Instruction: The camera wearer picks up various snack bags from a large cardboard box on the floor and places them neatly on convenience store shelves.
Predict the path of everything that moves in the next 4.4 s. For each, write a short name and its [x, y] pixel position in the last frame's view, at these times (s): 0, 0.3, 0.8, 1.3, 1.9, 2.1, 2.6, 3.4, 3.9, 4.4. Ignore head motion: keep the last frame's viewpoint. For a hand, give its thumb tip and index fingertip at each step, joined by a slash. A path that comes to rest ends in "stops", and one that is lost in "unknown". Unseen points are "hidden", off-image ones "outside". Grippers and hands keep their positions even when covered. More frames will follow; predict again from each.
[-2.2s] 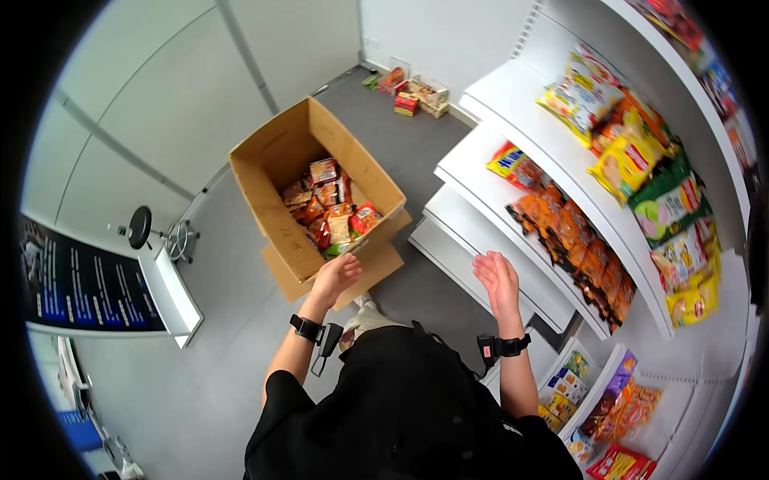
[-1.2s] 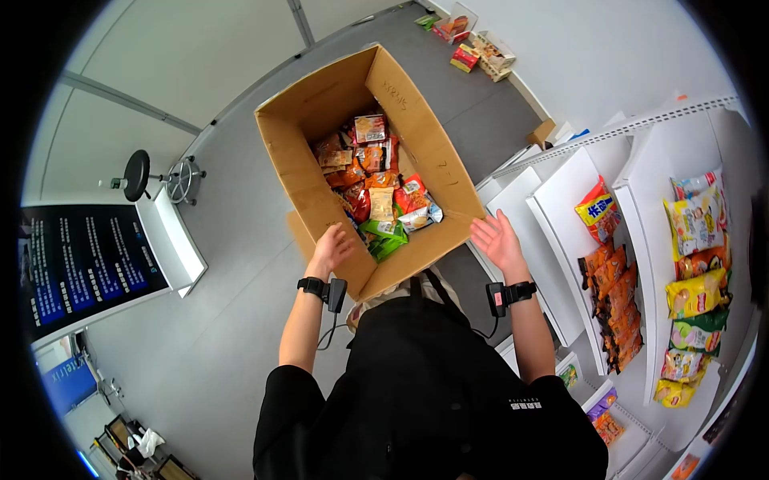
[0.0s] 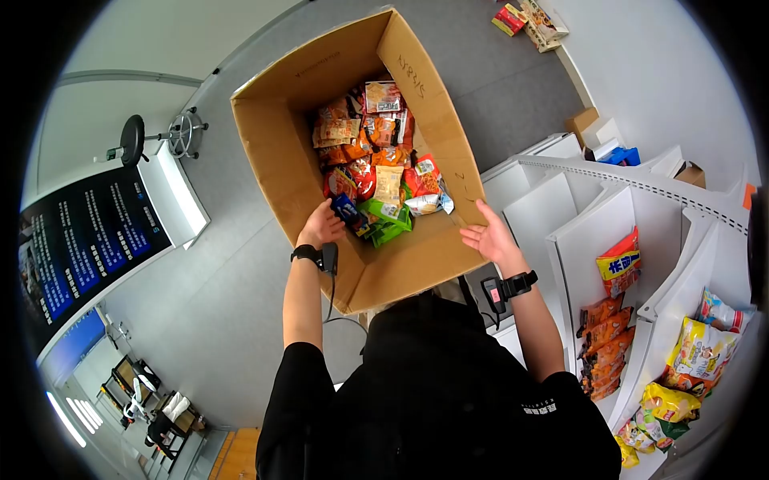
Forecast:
blue Oreo cookie box: [347, 212] [347, 212] [347, 212] [372, 206] [413, 196] [404, 204] [452, 268] [502, 416] [477, 434] [507, 406]
left hand: [329, 198]/[332, 214] [331, 195]/[331, 209] [352, 192]/[340, 194] [360, 202]/[354, 197] [398, 190]/[393, 182] [374, 201]/[372, 194] [405, 260]/[413, 261] [497, 420]/[488, 408] [476, 442]/[472, 433] [507, 409]/[501, 404]
right hand: [482, 201]/[478, 206] [482, 203]/[477, 208] [481, 203]/[476, 209] [481, 201]/[475, 207] [483, 209]/[478, 209] [481, 226]/[487, 215] [497, 310]/[513, 277] [508, 442]/[515, 430] [472, 455]/[474, 446] [475, 456]/[477, 448]

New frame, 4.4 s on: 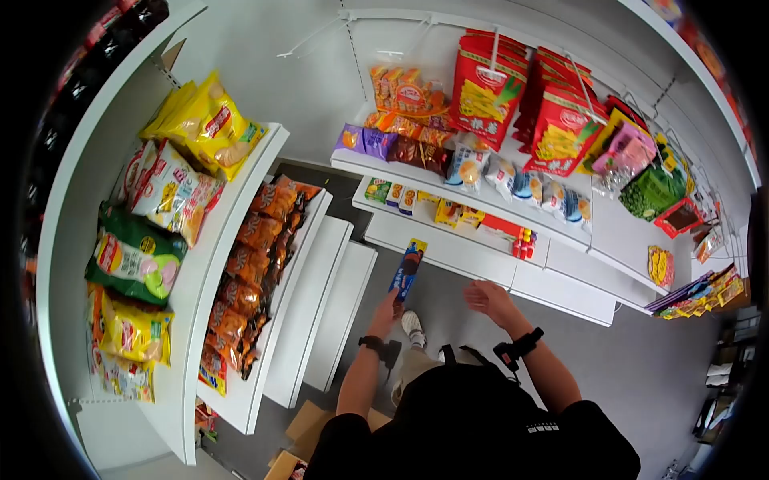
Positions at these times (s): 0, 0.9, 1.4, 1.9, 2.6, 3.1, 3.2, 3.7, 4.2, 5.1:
blue Oreo cookie box: [407, 270] [400, 198] stops
left hand: [396, 290]/[400, 300] [392, 213]/[397, 223] [379, 274]/[385, 282] [370, 363]/[378, 358] outside outside outside outside outside [340, 460]/[345, 457]
right hand: [480, 281]/[470, 286] [475, 255]/[468, 262] [458, 241]/[448, 248] [454, 267]/[447, 276] [378, 394]/[379, 398] [344, 466]/[350, 467] [339, 472]/[345, 473] [293, 476]/[302, 472] [262, 474]/[271, 467] outside/[272, 466]

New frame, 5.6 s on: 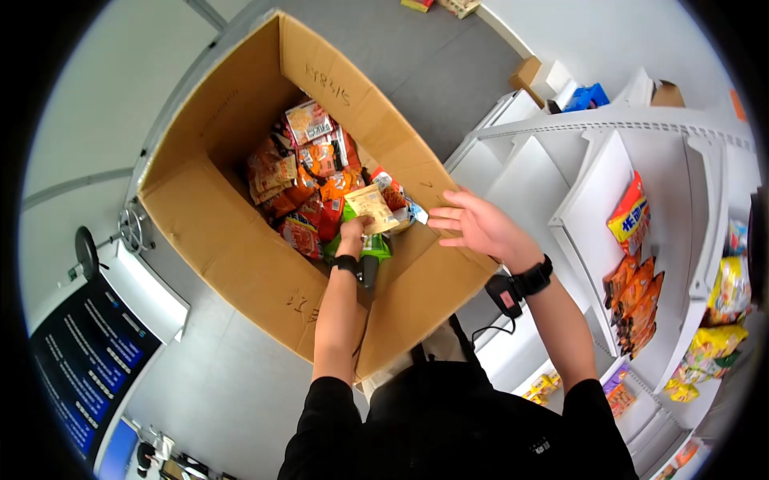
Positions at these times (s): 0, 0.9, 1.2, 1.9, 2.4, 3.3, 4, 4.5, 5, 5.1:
beige snack bag: [371, 209] [483, 391] [515, 432] [546, 443] [554, 436] [597, 308] [631, 360] [695, 346] [699, 333] [699, 333]
left hand: [370, 218]/[370, 218] [445, 408]/[447, 412] [499, 454]/[516, 432] [548, 446]/[549, 439] [551, 450]/[549, 441] [591, 329]/[586, 318] [637, 373]/[632, 366] [694, 379]/[688, 367] [682, 368]/[672, 368] [668, 368]/[658, 368]
right hand: [451, 194]/[443, 193] [505, 400]/[488, 382] [535, 433]/[519, 425] [566, 451]/[552, 446] [559, 443]/[558, 434] [589, 416]/[585, 406] [594, 399]/[591, 387] unknown

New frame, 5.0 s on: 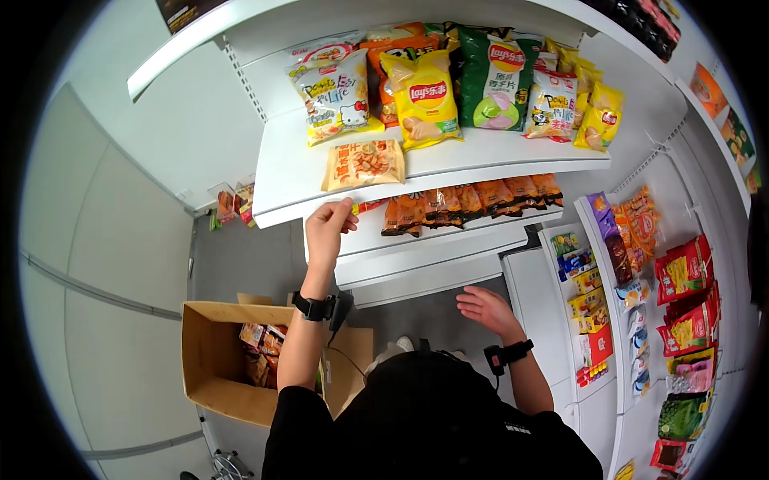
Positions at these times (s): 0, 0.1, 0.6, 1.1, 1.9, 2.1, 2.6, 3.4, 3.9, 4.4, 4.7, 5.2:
green snack bag: hidden hidden [316, 363] [316, 363] [316, 363] [316, 363] [316, 363] [313, 362] [283, 351] [254, 372] [277, 372] [389, 355]
left hand: [348, 201]/[353, 214] [351, 219]/[355, 230] [335, 342]/[339, 345] [323, 428]/[330, 427] [269, 406]/[274, 406] [270, 393]/[276, 392] [296, 368]/[307, 369] [316, 366]/[318, 366] [279, 362]/[282, 358] [240, 385]/[243, 382] [242, 387]/[246, 384] [350, 376]/[359, 383]
right hand: [479, 290]/[467, 290] [475, 290]/[463, 290] [446, 301]/[437, 306] [394, 344]/[390, 350] [310, 340]/[313, 345] [300, 323]/[305, 328] [270, 302]/[281, 308] [267, 312]/[276, 315] [270, 313]/[274, 316] [282, 347]/[289, 352] [294, 353]/[299, 362] [419, 342]/[405, 332]

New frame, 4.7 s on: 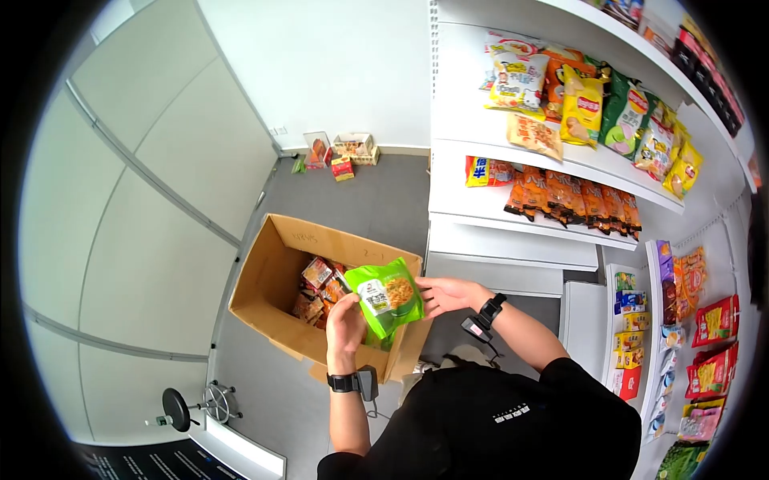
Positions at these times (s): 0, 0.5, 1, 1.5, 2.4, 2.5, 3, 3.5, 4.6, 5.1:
green snack bag: [386, 296] [511, 300] [546, 296] [564, 276] [567, 269] [567, 271] [574, 281] [573, 283] [556, 275] [498, 238]
red and yellow snack bag with blue lettering: [488, 172] [488, 172] [488, 172] [488, 172] [488, 172] [476, 186] [477, 188] [478, 190] [494, 196] [494, 196]
left hand: [349, 298]/[356, 296] [485, 306]/[490, 315] [530, 299]/[530, 309] [509, 211]/[499, 207] [502, 197]/[504, 201] [493, 187]/[497, 192] [479, 172]/[482, 175] [471, 177]/[473, 181] [500, 224]/[493, 240] [488, 241]/[488, 237]
right hand: [418, 279]/[409, 294] [543, 293]/[528, 285] [576, 290]/[564, 284] [593, 278]/[584, 271] [596, 272]/[588, 266] [595, 274]/[587, 268] [601, 285]/[594, 279] [601, 285]/[593, 278] [587, 274]/[578, 268] [533, 231]/[523, 227]

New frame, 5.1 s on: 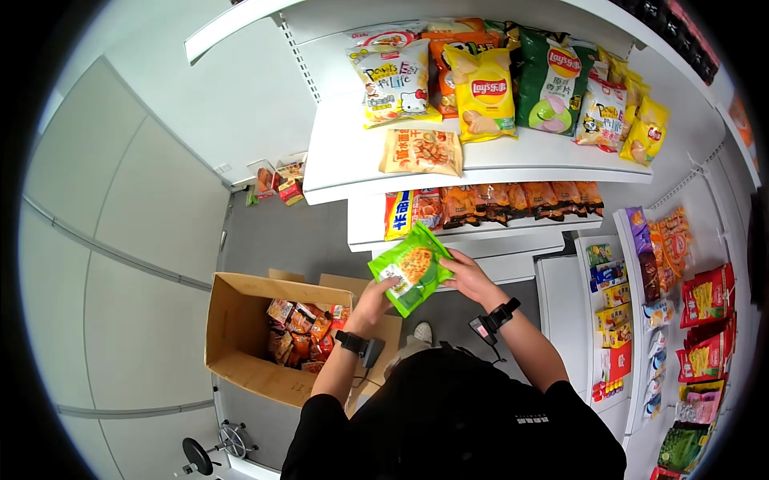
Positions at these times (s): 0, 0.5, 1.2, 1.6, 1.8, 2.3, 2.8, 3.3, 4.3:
green snack bag: [412, 269] [361, 228] [362, 222] stops
left hand: [396, 279]/[401, 270] [342, 230]/[347, 230] [335, 225]/[337, 229] [339, 289]/[341, 288] [328, 340]/[335, 337] [265, 400]/[274, 398] [262, 380]/[277, 380] [287, 347]/[298, 346] [352, 357]/[358, 354]
right hand: [445, 258]/[437, 251] [461, 255]/[455, 254] [479, 264]/[471, 263] [493, 302]/[483, 301] [483, 323]/[473, 324] [406, 345]/[400, 349] [332, 328]/[343, 331] [327, 308]/[339, 315] [335, 313]/[343, 324]

